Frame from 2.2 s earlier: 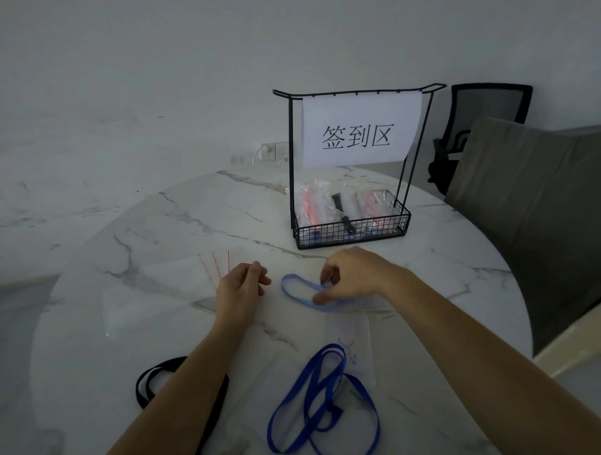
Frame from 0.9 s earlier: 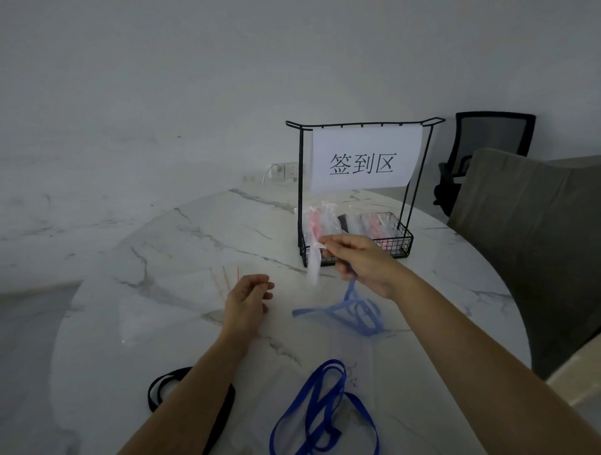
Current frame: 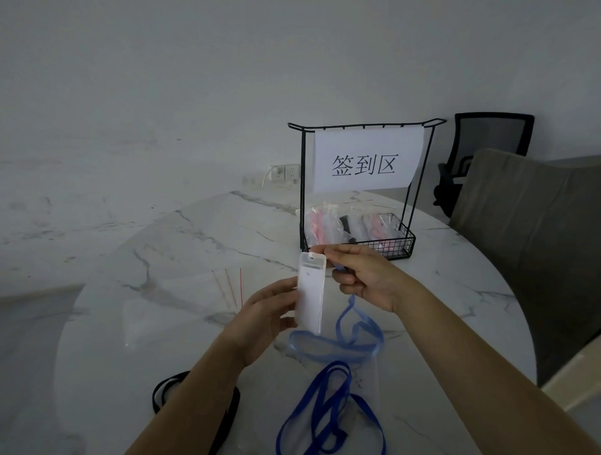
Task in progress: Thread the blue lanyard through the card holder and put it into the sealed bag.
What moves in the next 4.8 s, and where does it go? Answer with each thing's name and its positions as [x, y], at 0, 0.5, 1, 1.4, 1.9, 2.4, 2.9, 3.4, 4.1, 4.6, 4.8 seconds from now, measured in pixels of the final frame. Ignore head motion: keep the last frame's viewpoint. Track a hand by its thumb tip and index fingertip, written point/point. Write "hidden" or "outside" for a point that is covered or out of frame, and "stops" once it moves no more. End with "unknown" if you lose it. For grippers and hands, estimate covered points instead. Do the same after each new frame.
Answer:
card holder with light blue lanyard: [311, 292] [282, 281] [275, 272] [261, 272] [301, 286] [304, 286] [265, 273] [268, 277] [292, 291] stops
left hand: [299, 296]/[310, 282] [270, 282]/[283, 273] [267, 277]/[269, 270] [261, 280]/[254, 278] [286, 288]/[298, 277] [287, 287]/[296, 280] [254, 278]/[256, 271] [263, 284]/[259, 280] [270, 280]/[279, 275] [276, 285]/[283, 281] [276, 287]/[284, 279]
right hand: [323, 253]/[310, 253] [320, 268]/[313, 275] [311, 288]/[305, 303] [296, 301]/[292, 318] [325, 231]/[310, 235] [328, 251]/[328, 258] [285, 305]/[287, 321] [291, 279]/[293, 288] [298, 276]/[296, 266] [299, 295]/[294, 281] [296, 297]/[299, 296]

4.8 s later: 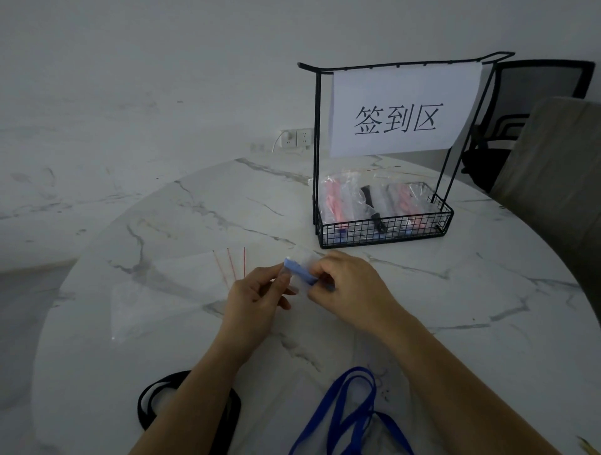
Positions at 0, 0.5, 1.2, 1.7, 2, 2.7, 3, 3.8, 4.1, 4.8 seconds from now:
card holder with light blue lanyard: [304, 279] [303, 282] [314, 285] [325, 286] [325, 285] [328, 292] stops
clear zip bag with red seal: [196, 277] [196, 277] [196, 277] [199, 268] [219, 255] [250, 262] [261, 260] [276, 260] [285, 256] [239, 246]
clear zip bag with red seal: hidden hidden [181, 285] [207, 280] [224, 277] stops
left hand: [285, 272]/[294, 264] [284, 274]/[291, 268] [285, 281]/[283, 269] [221, 281]/[220, 280] [238, 260]/[244, 264] [267, 270]/[273, 268] [276, 276]/[277, 271] [247, 259]/[263, 267] [294, 269]/[274, 262] [239, 253]/[241, 253]
right hand: [308, 285]/[312, 283] [308, 277]/[310, 282] [314, 261]/[314, 236] [325, 264]/[323, 253] [323, 265]/[324, 252] [310, 252]/[306, 257] [310, 264]/[309, 273] [309, 258]/[311, 270] [310, 254]/[311, 267] [306, 277]/[313, 265]

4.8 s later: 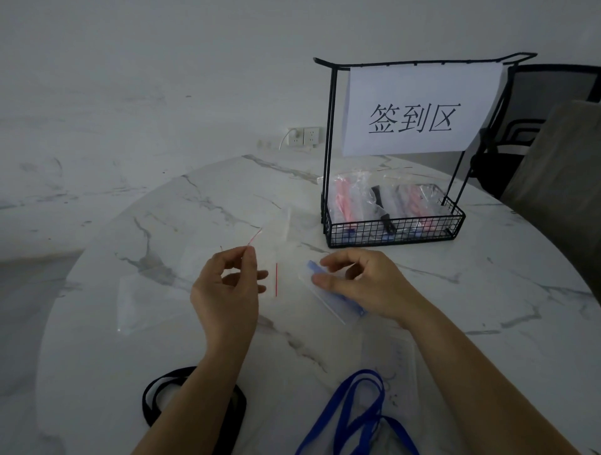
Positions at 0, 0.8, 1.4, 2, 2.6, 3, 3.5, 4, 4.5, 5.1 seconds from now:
card holder with light blue lanyard: [334, 293] [320, 268] [320, 273] [297, 266] [300, 317] [289, 319] [313, 302] [320, 298] [318, 299] [315, 304]
clear zip bag with red seal: [246, 242] [260, 245] [289, 266] [292, 268] [306, 312] [297, 310] [314, 290] [314, 286] [312, 286] [313, 291]
left hand: [247, 249]/[248, 250] [268, 262]/[270, 260] [304, 285]/[306, 281] [310, 281]/[316, 272] [287, 264]/[297, 261] [284, 267]/[289, 266] [280, 260]/[290, 259] [289, 268]/[291, 259] [297, 273]/[296, 257] [306, 282]/[305, 265]
right hand: [314, 275]/[321, 264] [316, 263]/[319, 264] [322, 266]/[317, 270] [324, 261]/[317, 260] [323, 278]/[316, 269] [323, 255]/[304, 272] [330, 245]/[325, 222] [339, 231]/[318, 241] [349, 228]/[332, 248] [342, 229]/[333, 241]

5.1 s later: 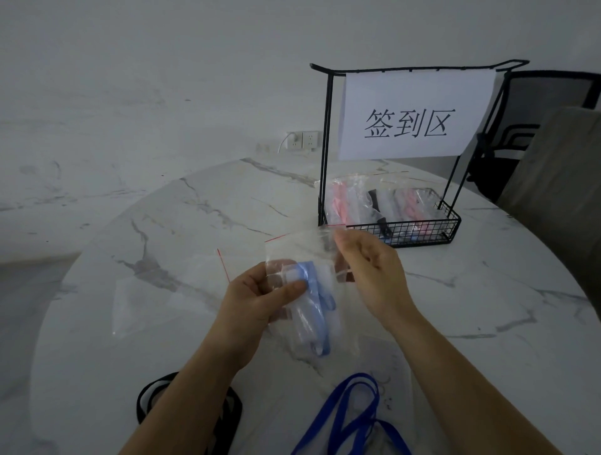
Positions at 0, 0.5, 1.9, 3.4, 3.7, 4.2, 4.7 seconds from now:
card holder with light blue lanyard: [311, 307] [316, 328] [324, 334] [325, 335] [325, 336] [321, 336] [316, 329]
clear zip bag with red seal: [309, 294] [316, 316] [321, 323] [322, 326] [320, 324] [316, 323] [308, 316]
left hand: [302, 285]/[301, 268] [282, 265]/[291, 262] [300, 273]/[308, 269] [301, 276]/[305, 274] [294, 269]/[299, 270] [283, 262]/[294, 266] [268, 256]/[282, 259]
right hand: [338, 233]/[329, 245] [314, 262]/[313, 246] [318, 275]/[316, 269] [318, 278]/[319, 277] [324, 272]/[323, 270] [325, 270]/[323, 267] [339, 261]/[335, 261]

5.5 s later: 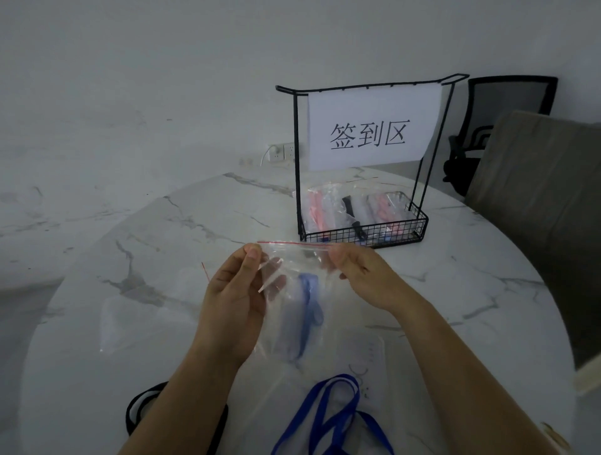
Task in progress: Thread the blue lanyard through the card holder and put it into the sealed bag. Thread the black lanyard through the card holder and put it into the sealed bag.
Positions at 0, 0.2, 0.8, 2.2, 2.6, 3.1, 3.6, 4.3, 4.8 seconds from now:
card holder with light blue lanyard: [300, 314] [301, 271] [388, 205] [357, 201] stops
clear zip bag with red seal: [297, 302] [300, 257] [392, 202] [357, 197] stops
card holder with dark blue lanyard: [361, 368] [361, 368] [361, 368] [338, 302] [346, 283] [309, 288] [288, 313] [272, 272] [260, 266]
left hand: [257, 251]/[267, 252] [260, 221]/[268, 221] [293, 288]/[298, 284] [269, 289]/[283, 277] [268, 280]/[276, 268] [284, 264]/[291, 275] [293, 265]/[292, 277] [266, 264]/[278, 261] [251, 262]/[236, 239]
right hand: [327, 247]/[315, 263] [306, 285]/[301, 279] [394, 214]/[398, 211] [345, 274]/[352, 273] [341, 276]/[366, 278] [325, 274]/[333, 295] [319, 300]/[313, 254] [313, 277]/[326, 302] [316, 281]/[316, 313]

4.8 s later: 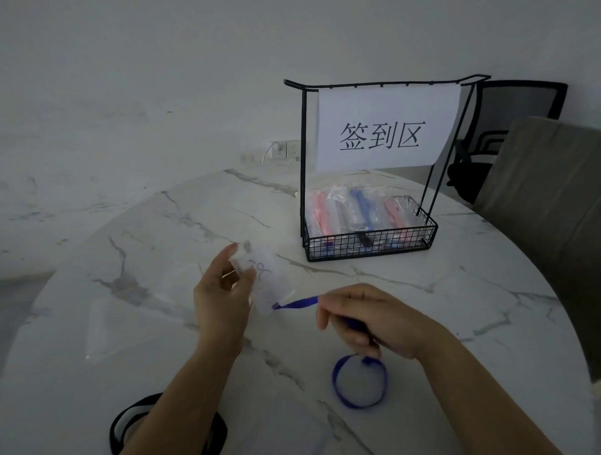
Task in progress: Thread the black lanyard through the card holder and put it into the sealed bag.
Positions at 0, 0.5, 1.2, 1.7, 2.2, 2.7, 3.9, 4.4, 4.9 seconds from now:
card holder with dark blue lanyard: [261, 277] [318, 337] [264, 275] [307, 310] [303, 314] [304, 314] [302, 316] [302, 315] [309, 313]
left hand: [251, 269]/[235, 244] [311, 310]/[318, 286] [250, 267]/[238, 262] [294, 294]/[287, 268] [294, 301]/[288, 279] [291, 296]/[293, 279] [288, 294]/[284, 283] [287, 294]/[280, 283] [290, 293]/[286, 281]
right hand: [320, 294]/[320, 328] [362, 251]/[361, 270] [321, 307]/[311, 315] [317, 292]/[313, 279] [302, 300]/[303, 296] [311, 308]/[307, 312] [308, 330]/[306, 311] [308, 324]/[299, 309] [308, 295]/[307, 293]

